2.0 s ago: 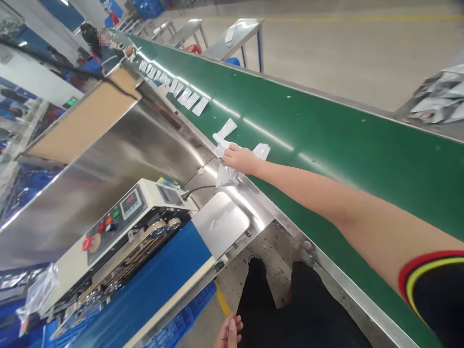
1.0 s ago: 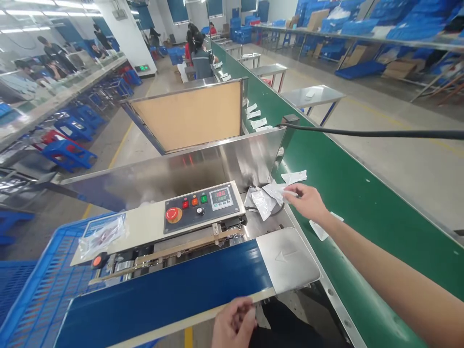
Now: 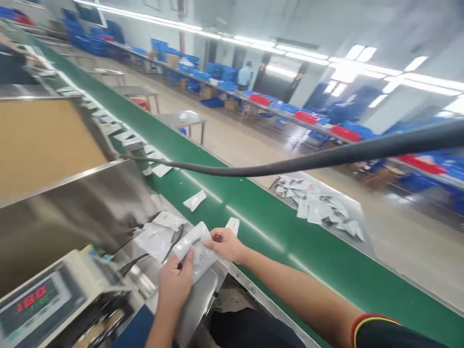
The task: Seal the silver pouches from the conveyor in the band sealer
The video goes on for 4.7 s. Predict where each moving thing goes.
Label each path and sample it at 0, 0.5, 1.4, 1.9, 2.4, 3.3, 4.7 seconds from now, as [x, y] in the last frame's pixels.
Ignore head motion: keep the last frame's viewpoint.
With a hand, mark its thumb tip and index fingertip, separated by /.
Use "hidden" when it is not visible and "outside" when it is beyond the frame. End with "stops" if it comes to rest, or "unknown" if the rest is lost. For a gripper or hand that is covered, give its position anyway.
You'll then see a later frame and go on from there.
silver pouch: [194, 247] [226, 260] hidden hidden [304, 224] outside outside
small pale pink item: hidden hidden hidden hidden [317, 222] [322, 342] hidden
left hand: [197, 249]/[195, 249] [225, 252]/[223, 256] unknown
right hand: [206, 246]/[210, 244] [242, 247]/[236, 252] [322, 185]/[323, 184] [322, 182]/[322, 181] [317, 218]/[314, 223] outside/[314, 339] [172, 307]/[182, 308]

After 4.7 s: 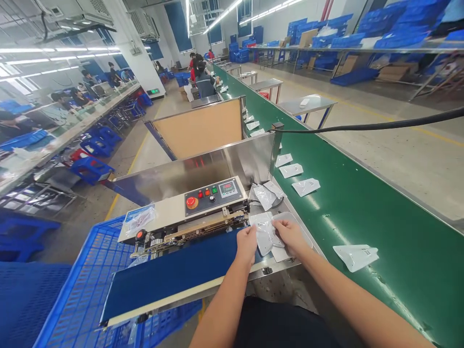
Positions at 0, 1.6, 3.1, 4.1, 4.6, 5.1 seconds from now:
silver pouch: [262, 234] [181, 254] hidden hidden hidden hidden
silver pouch: [355, 256] [371, 276] [275, 205] stops
silver pouch: [306, 187] [306, 187] [306, 209] [245, 228] [217, 234] [191, 242]
silver pouch: [291, 170] [291, 170] [291, 170] [291, 170] [312, 198] [339, 234]
left hand: [259, 221]/[260, 230] [232, 259]/[232, 260] [277, 229]/[273, 224] [238, 223]/[239, 228] [210, 249]/[212, 249] [257, 226]/[260, 229]
right hand: [270, 220]/[274, 227] [376, 258]/[379, 266] [311, 209]/[312, 212] [249, 220]/[254, 228] unknown

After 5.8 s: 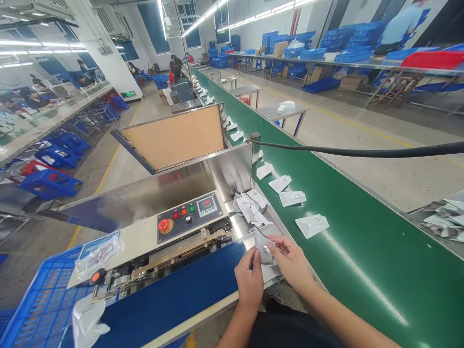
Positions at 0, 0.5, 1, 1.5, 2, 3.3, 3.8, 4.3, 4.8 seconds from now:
silver pouch: [265, 242] [256, 251] [224, 256] [187, 277] [187, 277] hidden hidden hidden hidden
silver pouch: [312, 225] [312, 225] [312, 225] [327, 239] [265, 259] [179, 282] [179, 282] [179, 282] hidden
silver pouch: [292, 198] [292, 198] [292, 198] [292, 198] [292, 198] [332, 234] [266, 267] [230, 259] [200, 276]
silver pouch: [280, 183] [280, 183] [280, 183] [280, 183] [280, 183] [280, 183] [280, 183] [280, 183] [337, 254]
left hand: [258, 251]/[257, 246] [245, 245]/[248, 247] [211, 253]/[210, 254] [228, 268]/[228, 265] [257, 250]/[262, 254] [230, 266]/[232, 262] [251, 251]/[255, 248] [222, 244]/[225, 248] [209, 276]/[211, 271]
right hand: [267, 243]/[267, 241] [261, 243]/[262, 249] [252, 229]/[254, 234] [326, 230]/[333, 238] [268, 250]/[264, 244] [324, 230]/[329, 240] [264, 250]/[260, 253] [237, 235]/[243, 243] [337, 241]/[338, 245]

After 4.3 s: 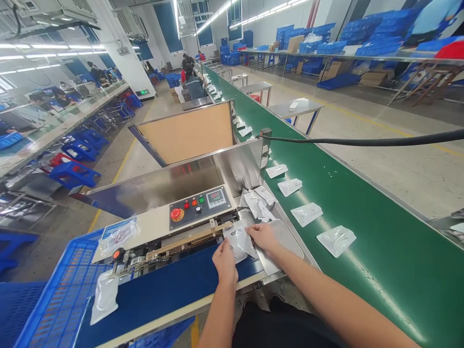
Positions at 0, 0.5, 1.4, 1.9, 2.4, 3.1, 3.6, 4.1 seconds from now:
silver pouch: [239, 242] [211, 252] [121, 287] [121, 287] hidden hidden hidden hidden
silver pouch: [336, 240] [347, 252] [258, 241] [110, 296] [110, 296] [110, 296] [110, 296] hidden
silver pouch: [307, 214] [307, 214] [307, 214] [307, 214] [331, 220] [262, 244] [231, 245] [194, 259]
silver pouch: [290, 187] [290, 187] [290, 187] [290, 187] [290, 187] [290, 187] [290, 187] [335, 235]
left hand: [230, 235]/[232, 239] [217, 262]/[218, 259] [240, 236]/[245, 243] [204, 259]/[200, 256] [262, 246]/[262, 242] [250, 236]/[250, 239] [217, 242]/[215, 244] [214, 263]/[213, 262]
right hand: [244, 228]/[249, 236] [348, 242]/[348, 245] [260, 228]/[263, 236] [295, 219]/[296, 223] [327, 226]/[327, 235] [268, 233]/[271, 243] [248, 221]/[250, 230] [339, 228]/[339, 235]

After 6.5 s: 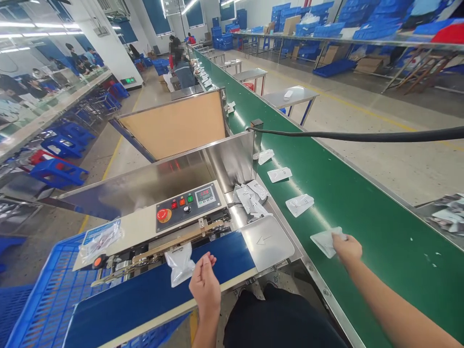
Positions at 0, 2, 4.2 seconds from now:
silver pouch: [326, 241] [163, 273] hidden
silver pouch: [299, 204] [304, 213] [143, 280]
left hand: [208, 256]/[210, 254] [238, 246]/[238, 242] [214, 250]/[215, 249]
right hand: [331, 226]/[333, 231] [308, 215]/[309, 218] unknown

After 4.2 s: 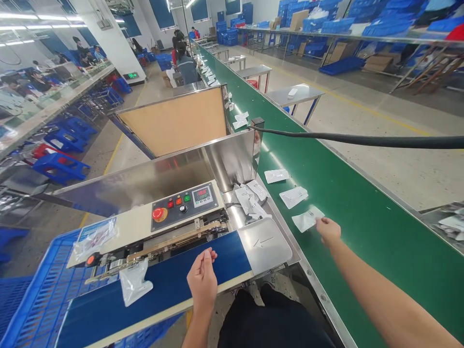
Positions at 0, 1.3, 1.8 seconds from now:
silver pouch: hidden [235, 238] [207, 253]
left hand: [209, 251]/[211, 250] [227, 231]/[228, 234] [192, 249]/[192, 248]

